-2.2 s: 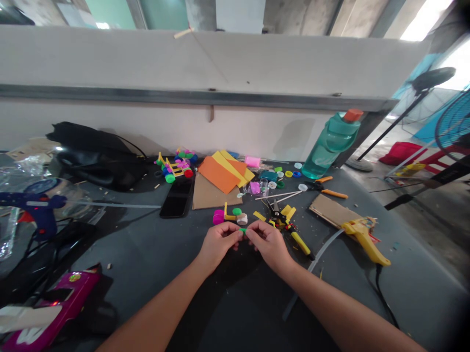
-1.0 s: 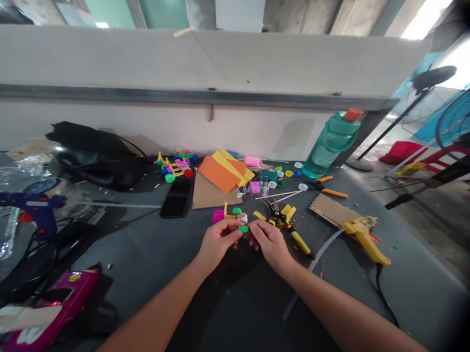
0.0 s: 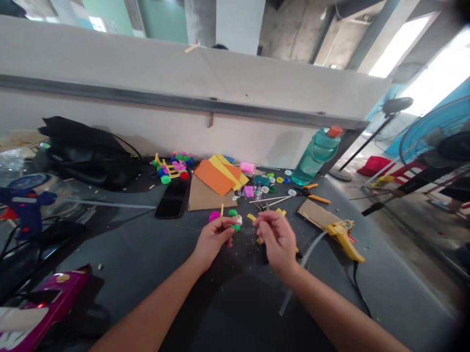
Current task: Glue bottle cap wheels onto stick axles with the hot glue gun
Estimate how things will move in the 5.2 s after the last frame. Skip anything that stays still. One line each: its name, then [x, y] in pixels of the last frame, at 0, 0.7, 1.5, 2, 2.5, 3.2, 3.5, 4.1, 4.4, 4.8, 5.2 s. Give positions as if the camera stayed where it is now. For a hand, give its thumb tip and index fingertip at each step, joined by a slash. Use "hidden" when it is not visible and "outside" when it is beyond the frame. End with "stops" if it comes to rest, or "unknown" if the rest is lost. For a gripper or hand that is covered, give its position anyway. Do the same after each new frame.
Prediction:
yellow hot glue gun: [342, 236] [342, 236] [350, 234] [325, 209] [275, 237] [271, 241] stops
right hand: [263, 222]/[261, 216] [334, 220]/[339, 217] [349, 244]/[358, 240] [313, 221]/[306, 218] [270, 247]/[262, 251] [265, 251]/[260, 259] [264, 251]/[261, 262] [264, 252]/[265, 268] stops

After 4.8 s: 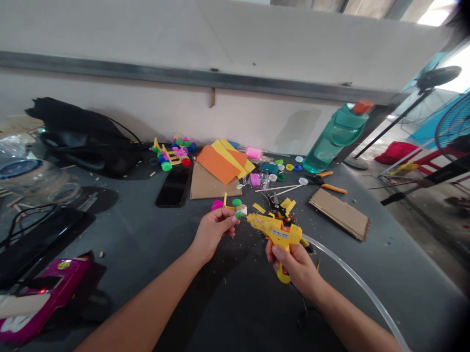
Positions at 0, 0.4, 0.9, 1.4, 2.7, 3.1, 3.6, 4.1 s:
small green bottle cap: [239, 214] [240, 214] [238, 214] [240, 216] [245, 225] [225, 226] stops
yellow hot glue gun: [280, 235] [279, 235] [278, 234] [281, 232] hidden [355, 224] stops
left hand: [238, 218]/[235, 216] [238, 217]/[236, 216] [237, 217]/[236, 216] [240, 220]/[237, 218] [242, 225]/[240, 226] [227, 240]/[231, 241] [193, 202]/[187, 211] [182, 203]/[184, 199]

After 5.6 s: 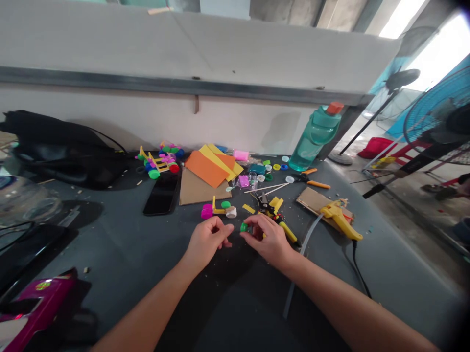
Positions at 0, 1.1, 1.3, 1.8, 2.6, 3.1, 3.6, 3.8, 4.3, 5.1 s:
small green bottle cap: [244, 228] [238, 230] [239, 233] [239, 235] [240, 236] [242, 225] [236, 201] [237, 205] [234, 209] [232, 209]
left hand: [231, 224]/[224, 237] [236, 230]/[235, 238] [238, 233]/[237, 240] [238, 234]/[237, 240] [237, 234]/[238, 238] [204, 211]/[206, 208] [208, 214]/[207, 202] [209, 214]/[208, 201] stops
right hand: [244, 234]/[245, 225] [246, 235]/[242, 225] [246, 233]/[241, 231] [244, 237]/[239, 232] [244, 233]/[242, 234] [249, 228]/[246, 225] [244, 202]/[239, 202] [244, 206]/[240, 205] [241, 210]/[236, 211] [238, 208]/[232, 210]

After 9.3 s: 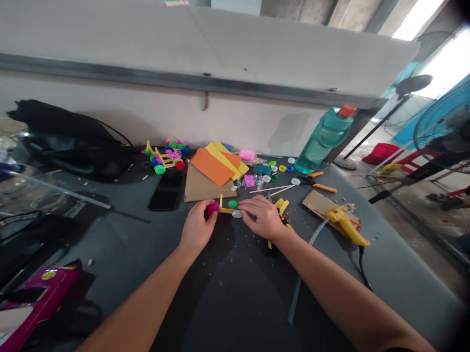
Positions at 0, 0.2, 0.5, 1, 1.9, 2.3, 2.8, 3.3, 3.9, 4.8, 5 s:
right hand: [243, 212]/[236, 210] [244, 211]/[237, 207] [245, 211]/[237, 207] [242, 209]/[237, 206] [241, 209]/[238, 206] [241, 210]/[238, 205] [242, 210]/[239, 205] [243, 209]/[240, 207] [242, 209]/[239, 206] [243, 204]/[246, 211] [243, 205]/[245, 212]

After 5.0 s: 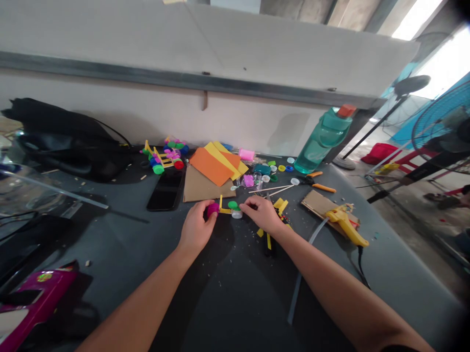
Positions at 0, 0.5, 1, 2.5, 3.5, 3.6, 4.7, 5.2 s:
right hand: [242, 205]/[245, 212] [243, 204]/[244, 214] [243, 205]/[243, 213] [242, 212]/[235, 211] [241, 208]/[238, 206] [241, 208]/[238, 207] [238, 217]/[238, 210] [245, 207]/[240, 195]

